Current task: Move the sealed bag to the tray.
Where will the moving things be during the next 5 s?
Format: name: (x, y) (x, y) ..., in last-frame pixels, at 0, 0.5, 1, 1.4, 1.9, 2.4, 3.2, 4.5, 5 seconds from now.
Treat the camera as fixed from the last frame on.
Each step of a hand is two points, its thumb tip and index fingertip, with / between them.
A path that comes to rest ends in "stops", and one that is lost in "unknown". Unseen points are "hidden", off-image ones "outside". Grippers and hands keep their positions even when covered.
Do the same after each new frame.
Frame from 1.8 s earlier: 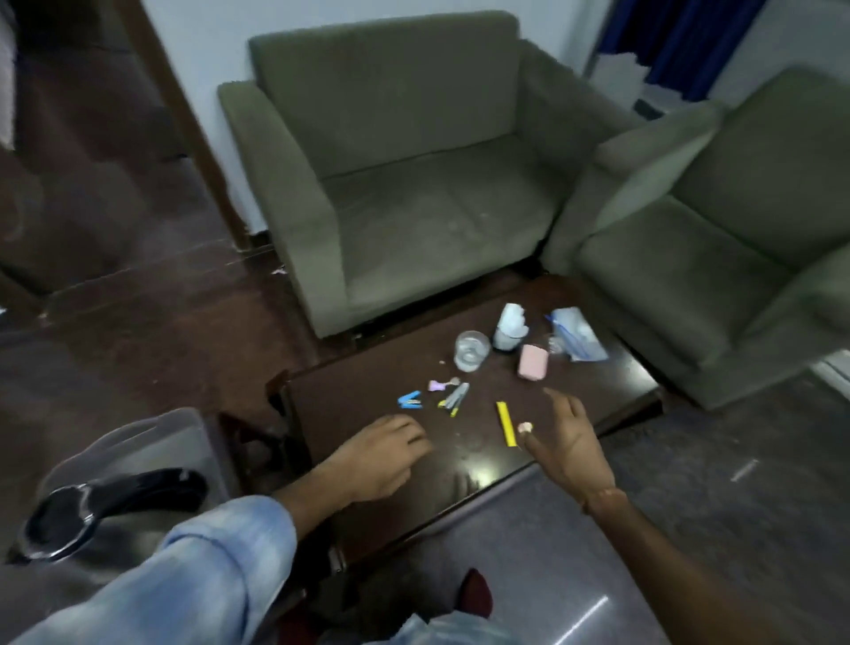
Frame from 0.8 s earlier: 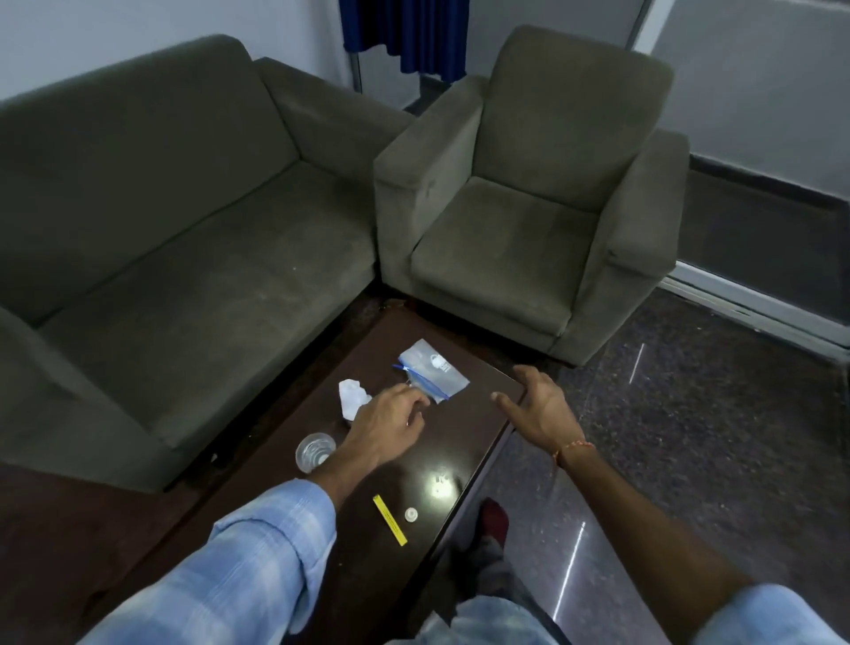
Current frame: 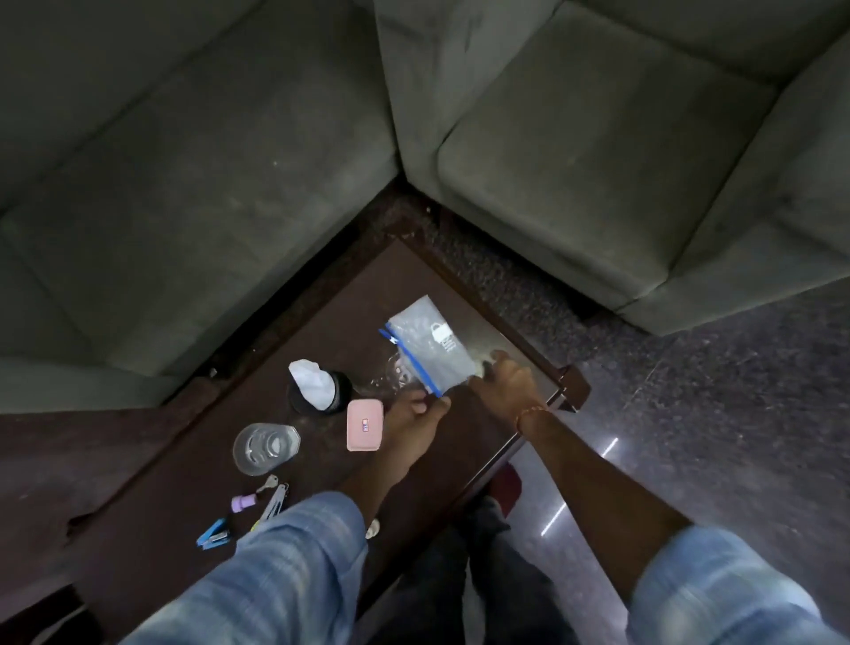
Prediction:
clear zip bag with blue seal: (430, 344) (429, 346) (443, 308) (352, 320) (149, 523) outside outside outside outside
left hand: (448, 397)/(433, 396) (439, 386)/(436, 377) (441, 357)/(445, 346) (268, 345)/(272, 328) outside outside outside outside outside
right hand: (466, 377)/(488, 361) (458, 366)/(462, 364) (464, 341)/(467, 338) (384, 338)/(381, 313) (138, 613)/(129, 561) outside outside outside outside

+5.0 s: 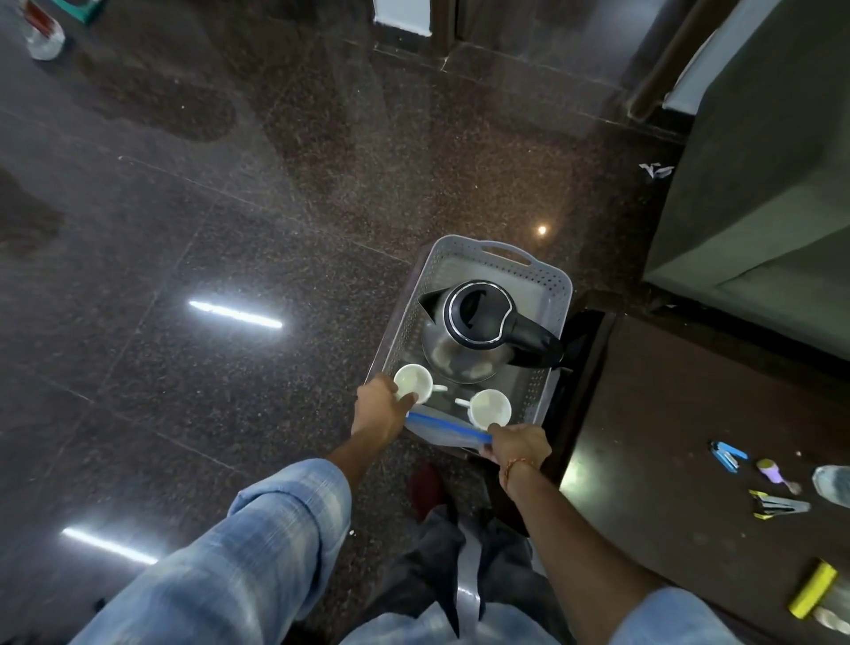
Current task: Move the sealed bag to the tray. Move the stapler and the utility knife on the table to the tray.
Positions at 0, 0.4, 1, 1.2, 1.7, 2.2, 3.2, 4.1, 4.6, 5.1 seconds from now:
gray and yellow stapler: (780, 505) (780, 505) (780, 505) (780, 505) (780, 505) (780, 505) (780, 505) (794, 512) outside (798, 414)
yellow utility knife: (813, 589) (813, 589) (813, 589) (813, 589) (813, 589) (813, 589) (813, 589) (820, 585) outside outside
left hand: (414, 396)/(395, 392) (435, 386)/(411, 378) (662, 484)/(658, 466) (748, 546)/(744, 529) outside outside outside (788, 519)/(778, 499) outside (775, 434)/(778, 391)
right hand: (489, 431)/(494, 437) (544, 413)/(535, 434) (757, 503)/(735, 520) (849, 576)/(823, 589) outside outside outside (829, 573)/(842, 588) outside outside

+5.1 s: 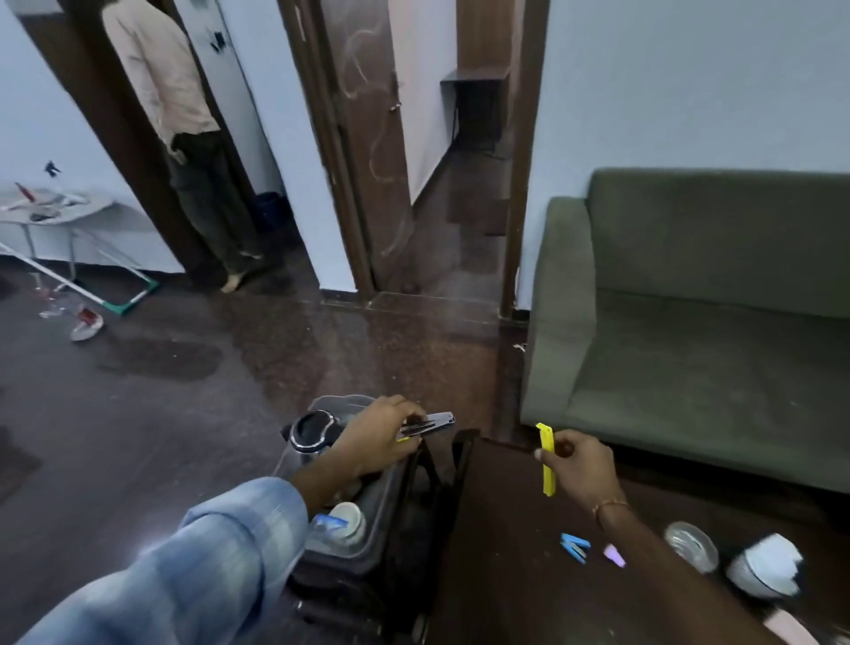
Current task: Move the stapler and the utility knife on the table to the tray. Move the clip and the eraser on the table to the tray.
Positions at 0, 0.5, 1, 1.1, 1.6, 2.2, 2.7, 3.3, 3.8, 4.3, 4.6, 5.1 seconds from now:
gray and yellow stapler: (426, 426) (353, 391) (316, 367) (313, 368) (331, 401) (344, 422) stops
yellow utility knife: (547, 459) (413, 401) (372, 369) (366, 374) (365, 403) (367, 422) (377, 425) stops
left hand: (413, 438)/(419, 417) (341, 401)/(350, 386) (302, 374)/(312, 364) (300, 375)/(311, 366) (317, 402)/(329, 399) (329, 419)/(341, 412) (324, 399)/(336, 391) (379, 400)/(385, 387) (452, 473)/(463, 453) (541, 536)/(553, 513) (588, 566)/(594, 542) (574, 559)/(575, 534)
right hand: (531, 455)/(540, 456) (400, 400)/(399, 394) (367, 380)/(367, 375) (360, 383)/(361, 378) (358, 395)/(361, 398) (374, 413)/(374, 416) (381, 405)/(379, 410) (449, 420)/(450, 420) (588, 517)/(588, 509) (723, 632)/(719, 619) (725, 625)/(715, 613) (629, 561)/(626, 543)

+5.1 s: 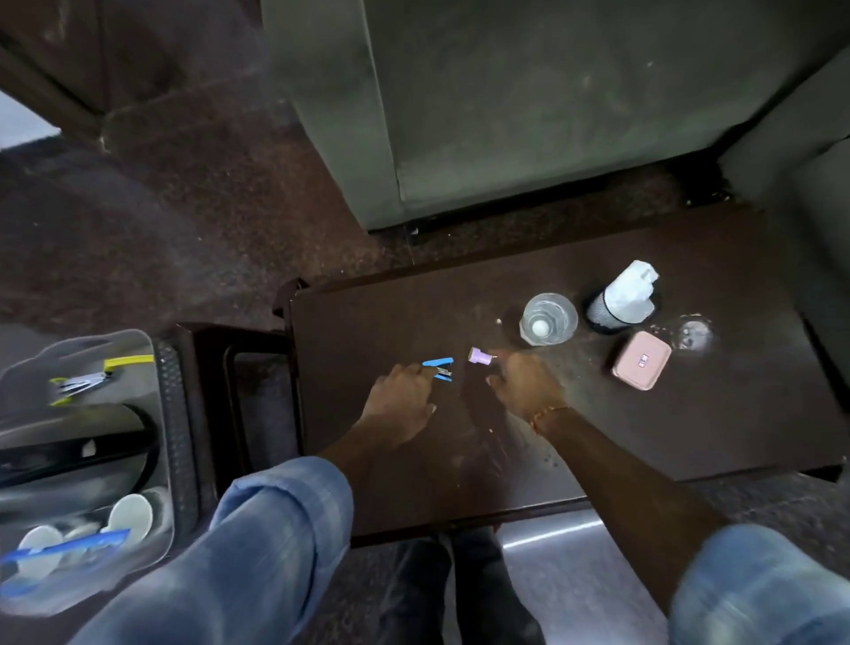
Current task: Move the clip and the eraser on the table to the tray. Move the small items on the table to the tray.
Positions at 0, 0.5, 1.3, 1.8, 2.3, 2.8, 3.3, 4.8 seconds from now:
blue clip: (438, 368) (443, 372) (327, 373) (9, 447) outside outside outside hidden
small purple eraser: (479, 356) (468, 363) (415, 321) (174, 365) outside outside (81, 372) (147, 395)
left hand: (433, 402)/(431, 369) (433, 376)/(434, 358) (318, 382)/(315, 350) (1, 462)/(4, 413) outside outside outside/(10, 388) outside/(6, 315)
right hand: (491, 377)/(486, 354) (476, 368)/(470, 363) (413, 340)/(403, 328) (170, 397)/(154, 381) outside outside (55, 374)/(48, 383) (109, 359)/(119, 335)

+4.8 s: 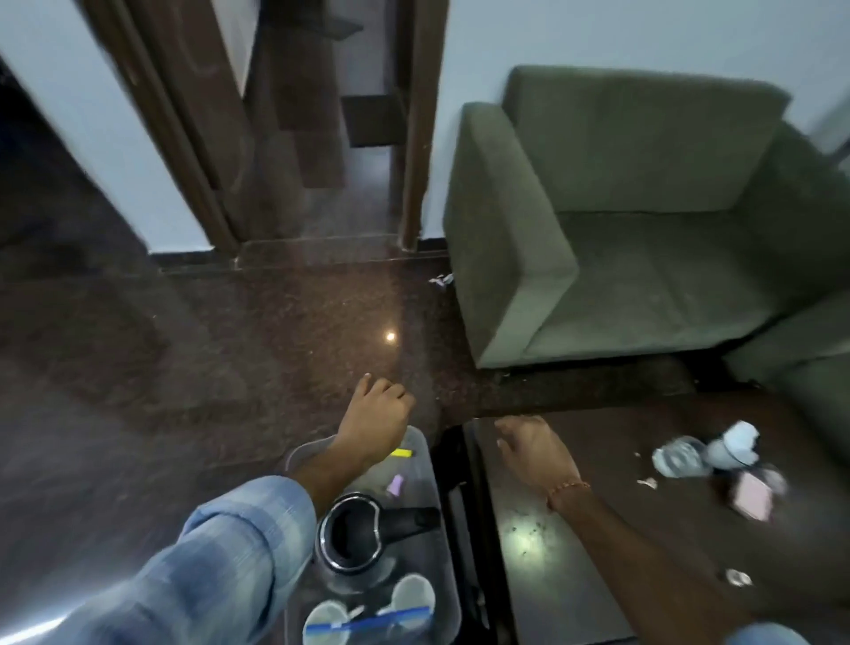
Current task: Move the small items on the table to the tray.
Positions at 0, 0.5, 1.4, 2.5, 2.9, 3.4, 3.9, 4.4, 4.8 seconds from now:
small metal key: (647, 481) (647, 481) (647, 481) (651, 484) (666, 500) (733, 475) (640, 428) (411, 455) (349, 466)
small white cylindrical item: (737, 577) (737, 577) (737, 577) (729, 572) (742, 568) (816, 537) (735, 449) (525, 455) (441, 460)
left hand: (405, 413)/(414, 404) (663, 524)/(658, 506) (763, 533)/(754, 515) (662, 489)/(656, 482) (674, 502)/(674, 499) (755, 483)/(747, 478) (655, 443)/(651, 443) (411, 475)/(414, 473) (352, 479)/(354, 479)
right hand: (509, 444)/(500, 428) (772, 604)/(761, 586) outside (735, 575)/(728, 564) (745, 568)/(745, 559) (819, 545)/(824, 539) (732, 462)/(730, 453) (523, 477)/(520, 458) (442, 470)/(441, 469)

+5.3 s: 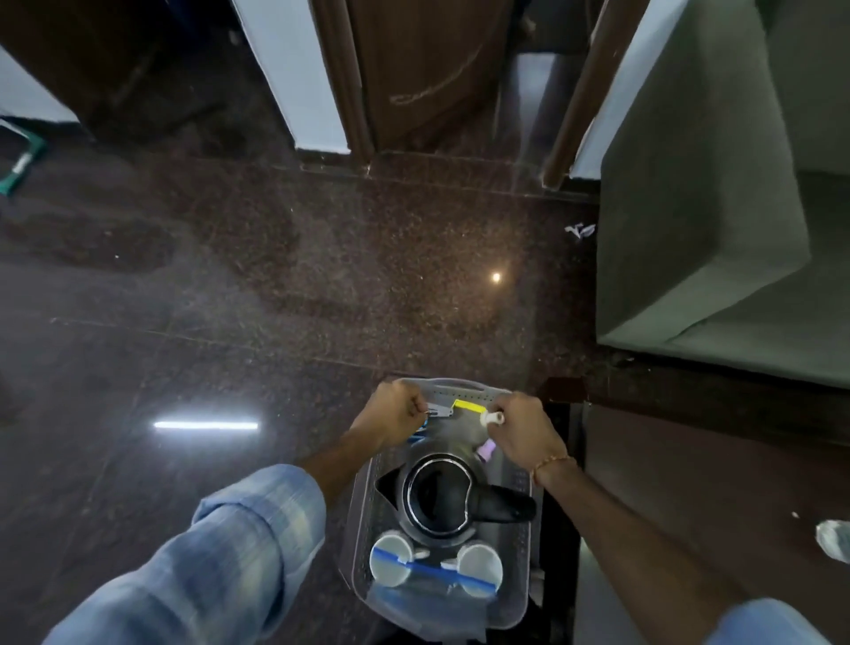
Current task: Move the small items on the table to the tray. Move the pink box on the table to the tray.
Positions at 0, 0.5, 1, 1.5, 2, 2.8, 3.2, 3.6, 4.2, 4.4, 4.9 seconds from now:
small white cylindrical item: (491, 418) (476, 428) stops
left hand: (416, 415)/(422, 419) (436, 426)/(438, 424) (457, 410)/(462, 413) (792, 569)/(751, 538) outside outside outside outside outside outside outside/(785, 616)
right hand: (497, 426)/(489, 425) (477, 425)/(477, 426) (517, 434)/(517, 431) outside/(849, 631) outside outside outside outside outside outside outside

